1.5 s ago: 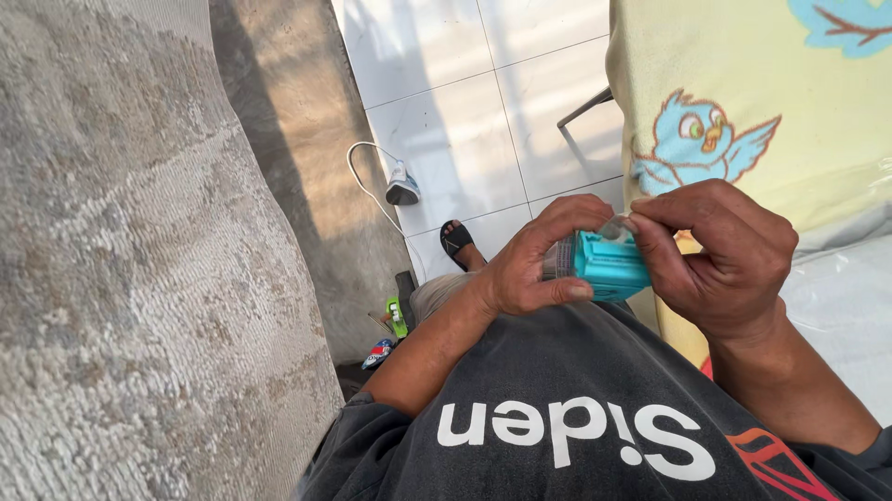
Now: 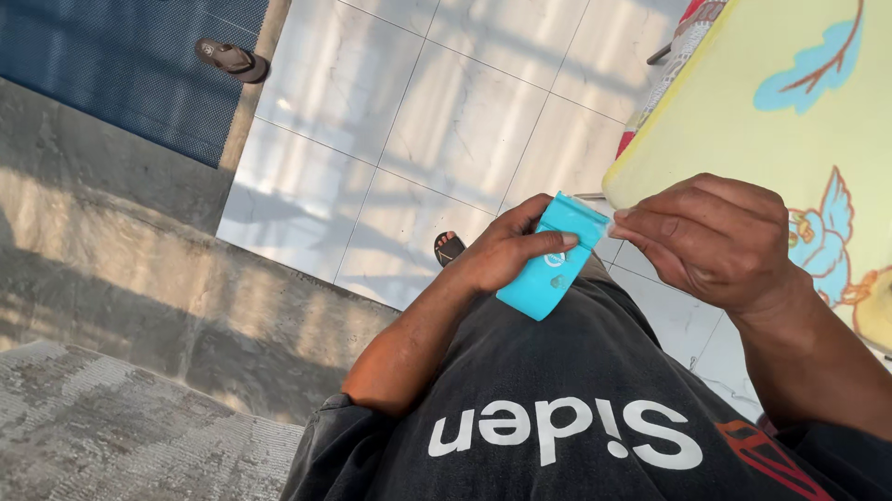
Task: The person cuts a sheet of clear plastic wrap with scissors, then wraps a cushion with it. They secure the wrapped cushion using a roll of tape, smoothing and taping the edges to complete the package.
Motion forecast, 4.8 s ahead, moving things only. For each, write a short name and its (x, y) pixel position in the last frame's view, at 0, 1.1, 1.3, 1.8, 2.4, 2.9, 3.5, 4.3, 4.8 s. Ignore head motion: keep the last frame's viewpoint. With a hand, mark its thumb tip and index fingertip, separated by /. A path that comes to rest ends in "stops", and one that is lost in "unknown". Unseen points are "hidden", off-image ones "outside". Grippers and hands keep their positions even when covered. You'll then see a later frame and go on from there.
teal tape dispenser: (552, 259) (783, 393) (729, 334) (771, 218) (775, 217) (775, 217) (794, 223) hidden hidden
strip of clear tape: (608, 216) outside outside (827, 344) (756, 257) (754, 269) hidden hidden hidden
left hand: (572, 239)/(574, 219) (793, 393)/(759, 354) (754, 331)/(719, 305) (790, 214)/(782, 176) (749, 246)/(743, 175) (742, 250)/(737, 177) (842, 260)/(842, 225) outside outside
right hand: (610, 231)/(624, 223) outside outside (836, 357)/(832, 352) (772, 266)/(769, 266) (781, 273)/(783, 280) (821, 398)/(810, 403) outside outside

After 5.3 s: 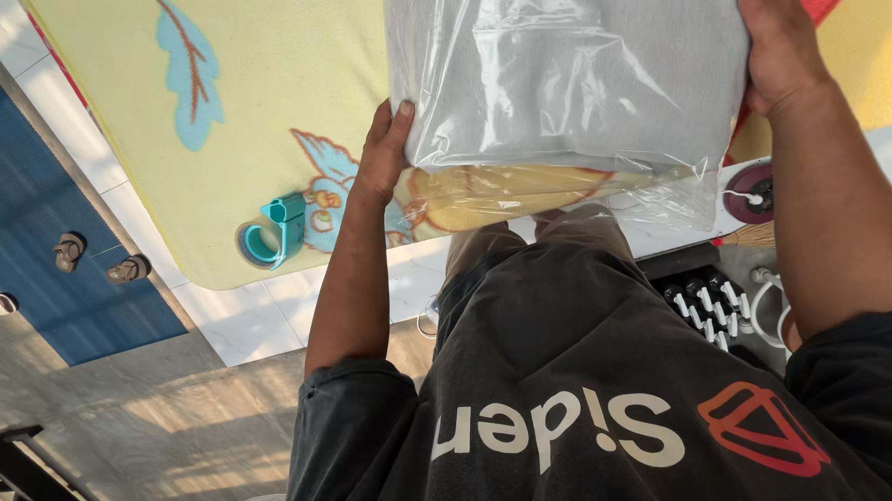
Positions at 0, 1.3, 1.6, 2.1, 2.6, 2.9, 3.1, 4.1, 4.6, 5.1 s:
grey cushion in clear plastic: (564, 70) (546, 121) (549, 131) (556, 126) (557, 123) (554, 127) (554, 127) (556, 119) stops
left hand: (406, 98)/(406, 92) (388, 203)/(383, 187) (374, 211)/(380, 201) (371, 199)/(381, 192) (374, 201)/(386, 197) (388, 220)/(395, 207) (389, 218)/(392, 203) (377, 194)/(386, 193) (389, 194)/(388, 191) (386, 174)/(386, 181)
right hand: outside (721, 205)/(716, 218) (726, 213)/(714, 212) (712, 217)/(695, 219) (706, 218)/(690, 215) (680, 232)/(695, 216) (691, 219)/(698, 221) (703, 194)/(700, 199) (684, 203)/(696, 202) (694, 183)/(698, 187)

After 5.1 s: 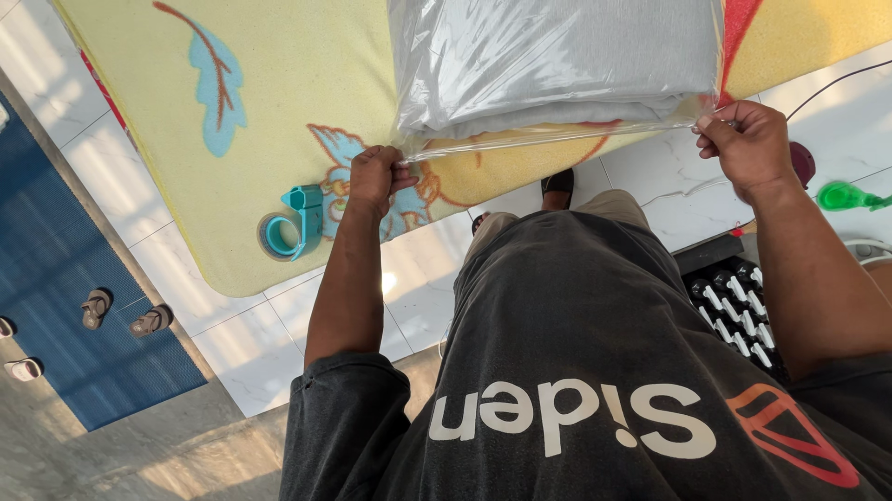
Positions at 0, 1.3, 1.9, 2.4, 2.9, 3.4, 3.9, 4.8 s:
left hand: (398, 152)/(398, 158) (397, 146)/(399, 159) (394, 151)/(402, 142) (405, 144)/(401, 141) (399, 135)/(407, 145) (402, 142)/(402, 134) (402, 137)/(398, 142) (394, 139)/(400, 149)
right hand: (700, 120)/(704, 123) (705, 117)/(707, 131) (703, 111)/(706, 107) (694, 118)/(708, 128) (699, 104)/(703, 117) (698, 101)/(692, 111) (700, 119)/(697, 127) (688, 117)/(694, 111)

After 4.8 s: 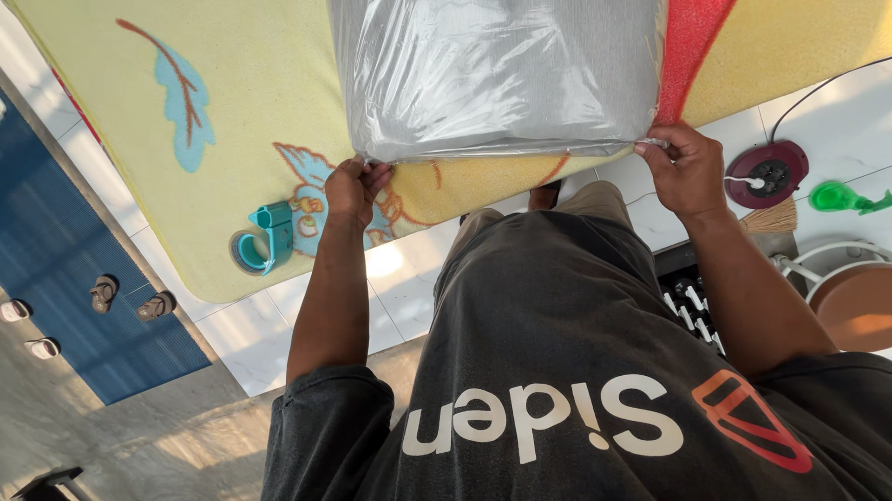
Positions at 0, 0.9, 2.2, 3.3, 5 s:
grey cushion in clear plastic: (499, 72) (490, 93) outside (325, 160) (348, 152)
left hand: (358, 155)/(363, 166) (355, 149)/(366, 157) (357, 110)/(358, 131) (311, 117)/(343, 124) unknown
right hand: (640, 145)/(646, 138) (653, 120)/(652, 128) (655, 64)/(657, 74) (364, 126)/(360, 109) (373, 113)/(373, 97)

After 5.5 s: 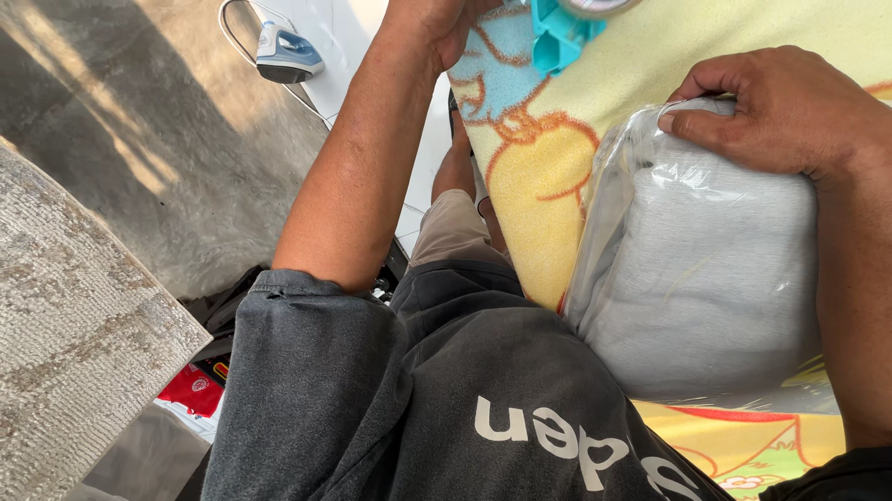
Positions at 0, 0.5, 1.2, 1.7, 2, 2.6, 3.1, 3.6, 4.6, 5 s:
teal tape dispenser: hidden (590, 21) (604, 26) (602, 42) (631, 80) stops
grey cushion in clear plastic: (704, 257) (724, 269) stops
short piece of clear tape: hidden hidden hidden (505, 91) (591, 103) (606, 178) (556, 279) (571, 268) (603, 291) (617, 292)
right hand: (670, 128)/(688, 111) (659, 100)/(685, 106) (594, 82)/(683, 101) (628, 60)/(676, 96) (651, 62)/(695, 18) (631, 169)/(644, 178) (563, 299)/(564, 298) (558, 317)/(574, 279) (597, 338)/(611, 298) (597, 350)/(626, 298)

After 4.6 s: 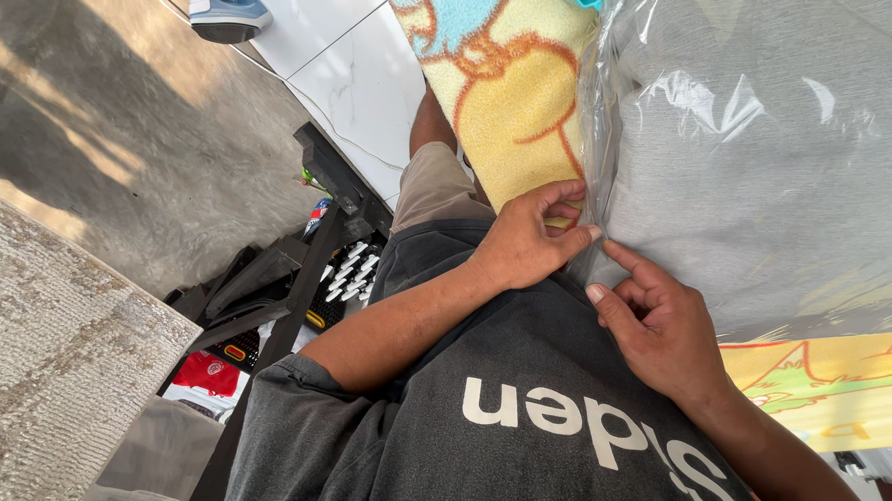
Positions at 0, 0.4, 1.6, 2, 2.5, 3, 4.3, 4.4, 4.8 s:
teal tape dispenser: (588, 3) (588, 3) (588, 3) (588, 3) (588, 3) (588, 3) outside outside outside
grey cushion in clear plastic: (753, 167) (753, 167) (741, 221) (683, 231) (644, 209) (645, 214) (634, 207) stops
left hand: (592, 233)/(579, 187) (618, 237)/(583, 187) (617, 3)/(589, 8) outside outside outside (498, 3)/outside outside outside
right hand: (593, 292)/(606, 246) (594, 305)/(623, 243) (612, 369)/(603, 357) (547, 356)/(567, 336) (555, 327)/(559, 328) (580, 319)/(574, 315) unknown

